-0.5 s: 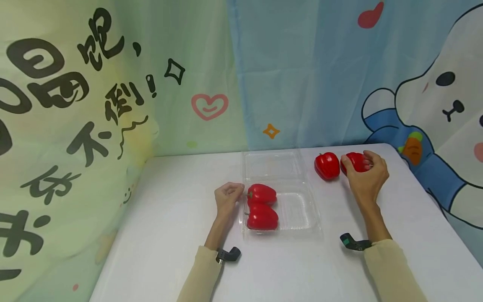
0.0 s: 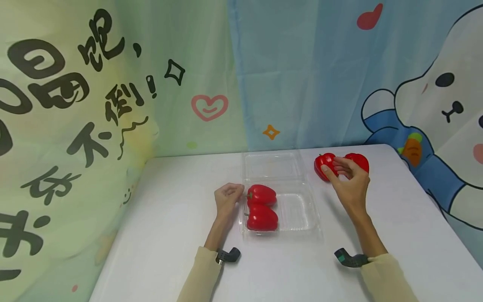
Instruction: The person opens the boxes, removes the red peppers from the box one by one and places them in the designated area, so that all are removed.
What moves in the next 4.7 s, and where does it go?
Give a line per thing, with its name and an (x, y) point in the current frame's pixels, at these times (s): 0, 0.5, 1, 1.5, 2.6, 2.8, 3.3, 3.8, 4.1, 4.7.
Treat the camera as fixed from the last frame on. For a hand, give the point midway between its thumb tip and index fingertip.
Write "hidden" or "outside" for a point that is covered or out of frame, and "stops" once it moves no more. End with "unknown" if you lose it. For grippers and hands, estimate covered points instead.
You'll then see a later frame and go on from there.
right hand: (333, 162) (307, 176) (284, 192) (272, 204) (266, 214) (266, 215) (266, 215) (266, 214) stops

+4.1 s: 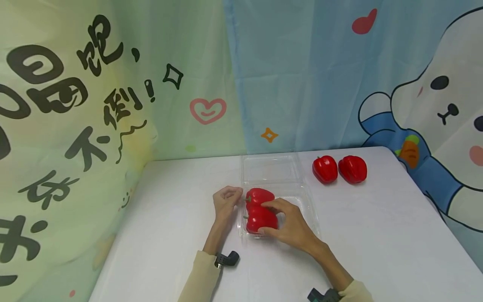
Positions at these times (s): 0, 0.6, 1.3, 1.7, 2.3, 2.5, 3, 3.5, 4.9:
red bell pepper: (262, 221) (264, 219) (267, 215) (271, 210) (278, 204) (282, 202) (291, 197) (305, 191) (334, 192)
right hand: (265, 216) (267, 215) (271, 210) (275, 206) (283, 201) (286, 199) (296, 195) (311, 187) (340, 186)

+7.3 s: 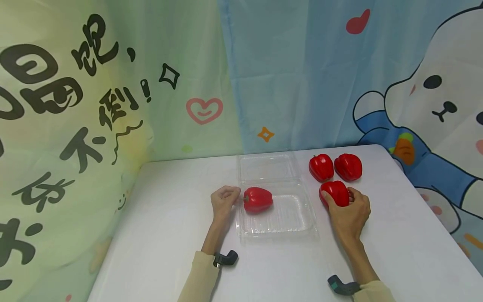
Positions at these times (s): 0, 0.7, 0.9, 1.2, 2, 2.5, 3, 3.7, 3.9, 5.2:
right hand: (339, 189) (342, 185) (340, 184) (329, 183) (295, 190) (280, 192) (270, 194) (265, 195) stops

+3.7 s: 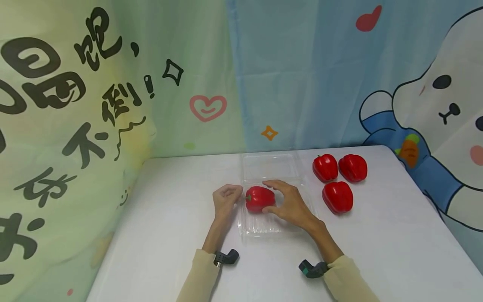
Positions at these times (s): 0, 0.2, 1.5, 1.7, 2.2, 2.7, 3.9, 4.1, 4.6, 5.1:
red bell pepper: (260, 199) (260, 199) (261, 200) (263, 200) (270, 196) (281, 191) (333, 178) (339, 178) (353, 177) (363, 179)
right hand: (268, 195) (267, 196) (267, 197) (268, 197) (275, 195) (288, 191) (340, 174) (347, 174) (360, 174) (371, 175)

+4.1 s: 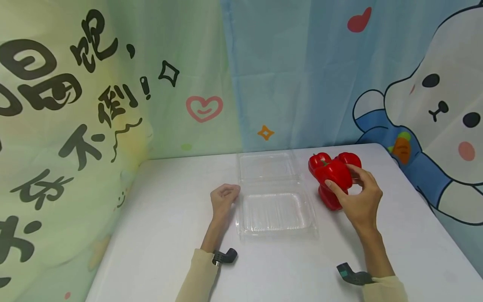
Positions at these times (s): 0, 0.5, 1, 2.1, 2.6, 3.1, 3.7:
red bell pepper: (334, 175) (347, 175) (357, 176) (365, 191) stops
right hand: (341, 171) (354, 171) (364, 172) (373, 185) (371, 188) (368, 188) (367, 189)

